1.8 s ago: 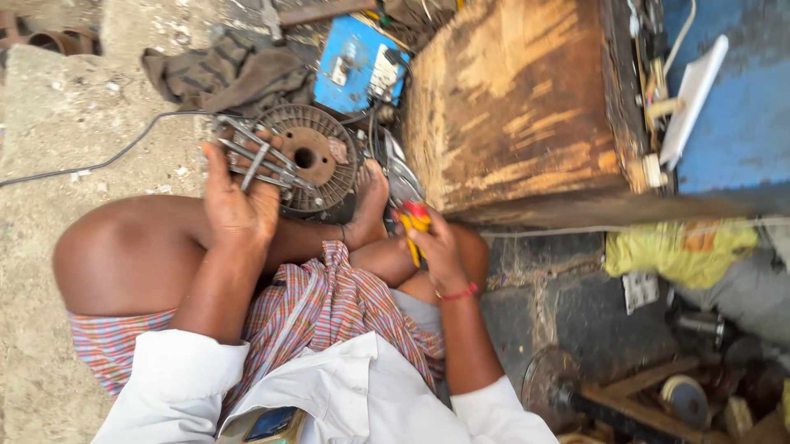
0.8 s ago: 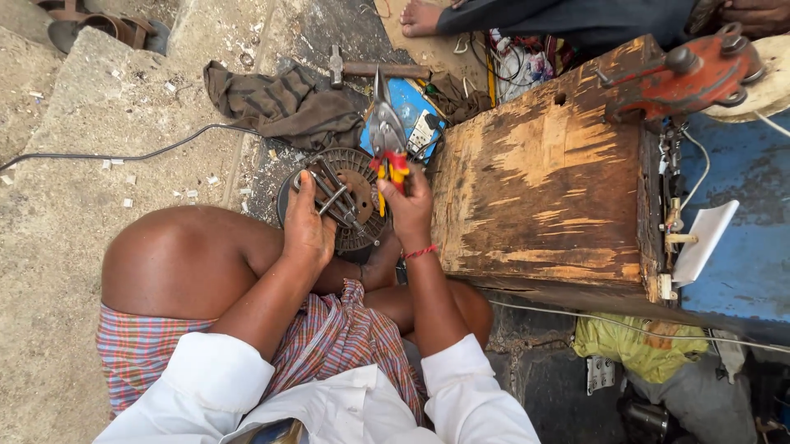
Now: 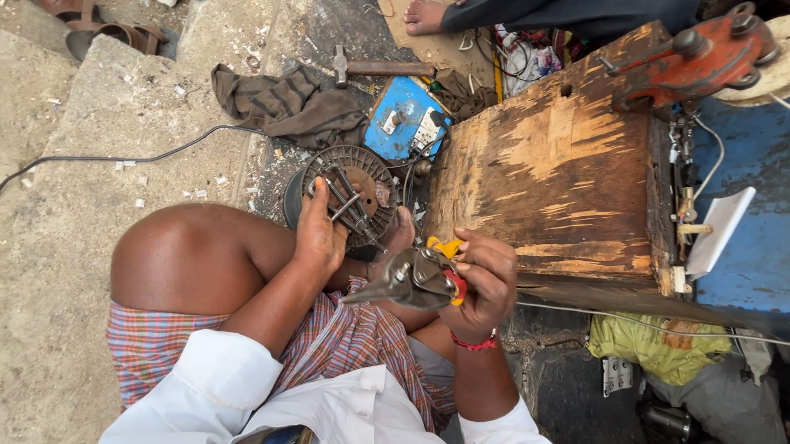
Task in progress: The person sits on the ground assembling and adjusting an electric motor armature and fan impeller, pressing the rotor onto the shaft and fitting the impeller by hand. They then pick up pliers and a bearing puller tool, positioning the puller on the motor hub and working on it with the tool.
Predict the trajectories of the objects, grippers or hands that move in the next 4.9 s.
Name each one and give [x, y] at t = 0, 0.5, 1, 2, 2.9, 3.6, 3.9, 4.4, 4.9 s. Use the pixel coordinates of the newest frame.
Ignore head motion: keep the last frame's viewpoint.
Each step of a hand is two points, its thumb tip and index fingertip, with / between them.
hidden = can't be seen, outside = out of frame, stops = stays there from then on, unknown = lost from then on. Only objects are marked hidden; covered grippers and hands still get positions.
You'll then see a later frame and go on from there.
red and yellow handled snips: [426, 274] [408, 254] [433, 219] [361, 97] [347, 99] stops
steel bearing puller with T-handle: [349, 211] [349, 207] [354, 213] [340, 217] [331, 204] [328, 214] [331, 223] [343, 216] [346, 215]
left hand: [317, 181]/[334, 178] [317, 180]/[338, 176] [322, 182]/[339, 175] [307, 189]/[324, 182] [300, 180]/[311, 170] [294, 180]/[320, 174] [304, 189]/[334, 182] [305, 186]/[332, 174] [312, 185]/[337, 172]
right hand: [430, 265]/[461, 265] [420, 258]/[448, 249] [433, 242]/[414, 213] [356, 81]/[351, 92] [342, 234]/[348, 200] [338, 254]/[343, 222] [375, 238]/[386, 216] [359, 249]/[354, 229] [368, 258]/[385, 237]

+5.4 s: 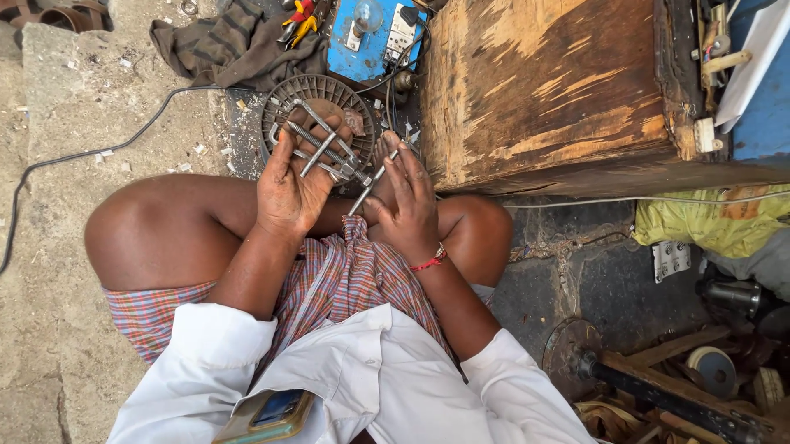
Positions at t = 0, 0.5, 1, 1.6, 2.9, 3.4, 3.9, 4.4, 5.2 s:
left hand: [281, 131]/[306, 110] [283, 131]/[308, 111] [288, 132]/[313, 114] [287, 134]/[312, 117] [288, 133]/[308, 118] [290, 135]/[311, 119] [295, 137]/[320, 125] [291, 134]/[315, 121] [296, 132]/[319, 118]
right hand: [377, 199]/[392, 164] [378, 197]/[397, 161] [382, 196]/[401, 157] [371, 199]/[392, 161] [365, 192]/[388, 156] [368, 184]/[349, 189] [354, 194]/[363, 168] [363, 196]/[381, 159] [373, 191]/[393, 149]

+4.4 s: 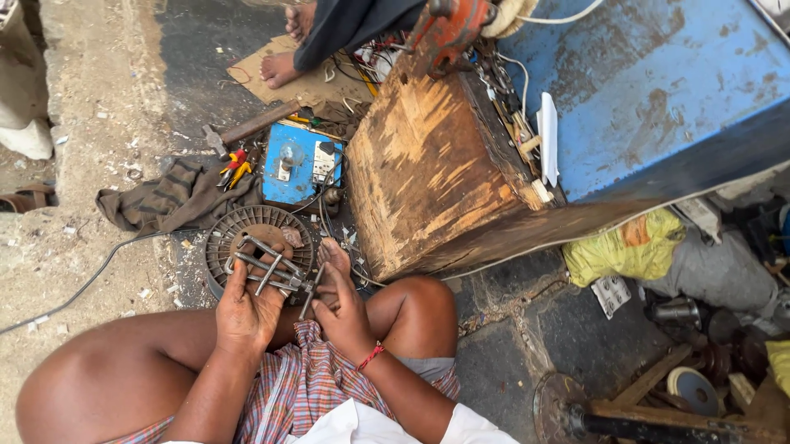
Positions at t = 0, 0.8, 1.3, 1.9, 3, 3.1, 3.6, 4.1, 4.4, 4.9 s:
steel bearing puller with T-handle: [278, 273] [273, 267] [275, 268] [269, 249] [271, 245] [271, 245] [269, 247] [256, 250] stops
left hand: [237, 259]/[259, 244] [241, 257]/[261, 240] [240, 255]/[256, 241] [245, 229]/[237, 221] [250, 210]/[263, 213] [277, 208]/[284, 199] [262, 244]/[236, 216] [248, 256]/[227, 243] stops
right hand: [315, 302]/[326, 264] [324, 294]/[333, 252] [346, 274]/[333, 272] [298, 264]/[307, 249] [355, 225]/[353, 189] [305, 241]/[299, 206] [332, 251]/[337, 233] [331, 250]/[331, 233] [378, 207]/[377, 190] [427, 170]/[424, 145]

